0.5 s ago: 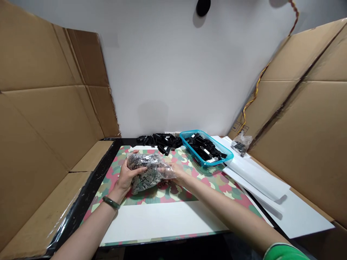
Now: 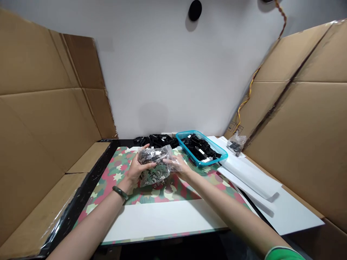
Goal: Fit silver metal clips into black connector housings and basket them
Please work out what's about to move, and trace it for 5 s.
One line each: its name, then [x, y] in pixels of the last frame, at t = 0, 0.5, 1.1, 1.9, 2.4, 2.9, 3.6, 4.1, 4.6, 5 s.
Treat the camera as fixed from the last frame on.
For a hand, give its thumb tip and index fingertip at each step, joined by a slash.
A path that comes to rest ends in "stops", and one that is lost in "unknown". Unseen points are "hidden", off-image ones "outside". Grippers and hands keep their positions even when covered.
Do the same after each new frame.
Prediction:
large clear plastic bag of metal clips: [155, 165] [158, 167] [156, 166] [153, 163] [148, 163] [144, 159] [146, 159] [150, 162] [146, 169] [170, 150]
handful of silver metal clips: hidden hidden hidden hidden [169, 156] [177, 169] [174, 172] [177, 174] stops
left hand: [155, 163]/[148, 144] [158, 164]/[151, 148] [156, 164]/[149, 147] [144, 155]/[150, 154] [142, 155]/[148, 153] [137, 153]/[141, 151] [138, 154]/[141, 152] [139, 153]/[146, 152] [152, 163]/[162, 163] [149, 155]/[161, 157]
right hand: [161, 161]/[160, 159] [165, 160]/[167, 162] [163, 160]/[163, 161] [156, 150]/[164, 152] [162, 148]/[170, 152] [172, 169]/[173, 170] [171, 162]/[171, 166] [167, 158]/[169, 141] [155, 148]/[159, 151] [180, 128]/[182, 135]

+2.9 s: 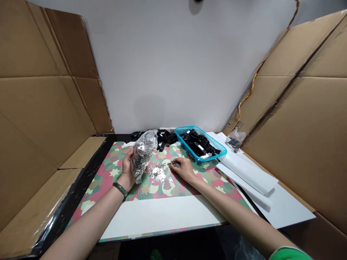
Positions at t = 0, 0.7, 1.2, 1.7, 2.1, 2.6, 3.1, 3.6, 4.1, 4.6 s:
large clear plastic bag of metal clips: [143, 155] [144, 155] [148, 158] [145, 166] [171, 147] [261, 143] [267, 157] [270, 156] stops
black connector housing with white label: hidden hidden hidden hidden hidden hidden hidden [161, 143] [164, 165] [159, 161]
left hand: [134, 148]/[139, 146] [136, 149]/[139, 147] [136, 149]/[144, 148] [151, 159]/[161, 159] [148, 151]/[159, 153] [151, 156]/[156, 154] [154, 157]/[156, 156] [148, 152]/[150, 154] [163, 168]/[162, 155] [159, 164]/[155, 149]
right hand: [170, 165]/[172, 165] [170, 157]/[170, 162] [167, 154]/[169, 136] [155, 144]/[159, 146] [182, 122]/[183, 130] [273, 118]/[275, 127] [260, 139]/[261, 137] [164, 148]/[160, 147] [163, 160]/[160, 162] [167, 161]/[164, 161]

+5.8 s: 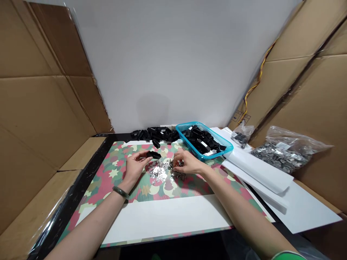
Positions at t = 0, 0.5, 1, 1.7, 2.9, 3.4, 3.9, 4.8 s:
black connector housing with white label: [153, 155] [152, 154] [159, 157] [166, 157] [169, 156] [165, 160] [166, 161] [163, 164]
left hand: [153, 156]/[150, 151] [153, 156]/[149, 153] [155, 161]/[158, 156] [161, 165]/[163, 161] [164, 163]/[163, 157] [162, 162]/[161, 156] [162, 162]/[163, 157] [163, 166]/[165, 159]
right hand: [174, 168]/[175, 169] [170, 171]/[172, 173] [166, 157]/[169, 160] [161, 160]/[162, 165] [166, 158]/[166, 162] [168, 155]/[166, 156] [167, 162]/[166, 157] [163, 173]/[159, 171]

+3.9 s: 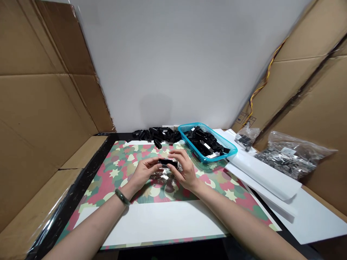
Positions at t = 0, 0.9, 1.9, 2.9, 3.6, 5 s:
black connector housing with white label: [168, 162] [164, 166] [167, 166] [167, 162] [163, 159] [150, 161]
left hand: [164, 164]/[165, 159] [164, 168]/[167, 161] [162, 163]/[164, 156] [160, 160]/[159, 163] [157, 157]/[155, 156] [157, 160]/[156, 158]
right hand: [168, 164]/[168, 159] [164, 176]/[160, 173] [165, 169]/[162, 161] [166, 162]/[164, 158] [170, 159]/[170, 155] [164, 164]/[166, 167]

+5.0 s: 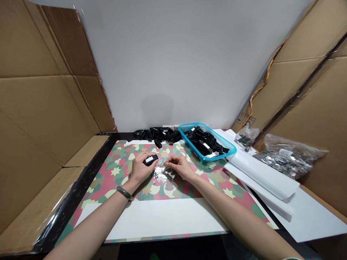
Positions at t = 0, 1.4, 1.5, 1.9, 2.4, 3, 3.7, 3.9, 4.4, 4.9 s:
black connector housing with white label: [150, 160] [156, 167] [156, 167] [160, 163] [161, 164] [161, 164] [162, 161] [164, 160] stops
left hand: [157, 159]/[156, 157] [162, 166]/[163, 163] [162, 166]/[163, 163] [162, 165]/[165, 161] [161, 166]/[164, 162] [161, 165]/[163, 163] [161, 165]/[163, 164] [163, 166]/[163, 163] [163, 166]/[163, 164] [164, 164]/[160, 160]
right hand: [164, 163]/[166, 166] [168, 160]/[169, 163] [168, 160]/[169, 163] [169, 160]/[169, 162] [165, 162]/[166, 164] [165, 162]/[167, 166] [165, 163]/[165, 165] [165, 162]/[164, 165] [165, 163]/[164, 167] [165, 164]/[159, 163]

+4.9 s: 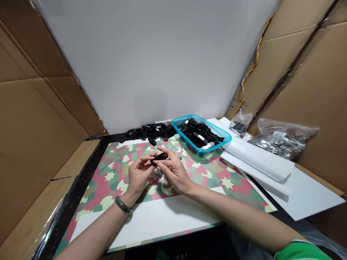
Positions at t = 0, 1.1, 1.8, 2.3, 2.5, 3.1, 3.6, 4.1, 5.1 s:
left hand: [157, 163]/[153, 159] [157, 165]/[159, 163] [156, 165]/[157, 163] [158, 165]/[157, 163] [157, 166]/[157, 163] [159, 167]/[159, 165] [160, 165]/[155, 159] [155, 160]/[159, 159] [152, 167]/[155, 159]
right hand: [158, 163]/[151, 164] [156, 166]/[157, 166] [157, 165]/[157, 168] [158, 165]/[156, 169] [158, 166]/[156, 170] [156, 167]/[156, 172] [161, 155]/[160, 155] [163, 154]/[160, 159] [157, 160]/[153, 162]

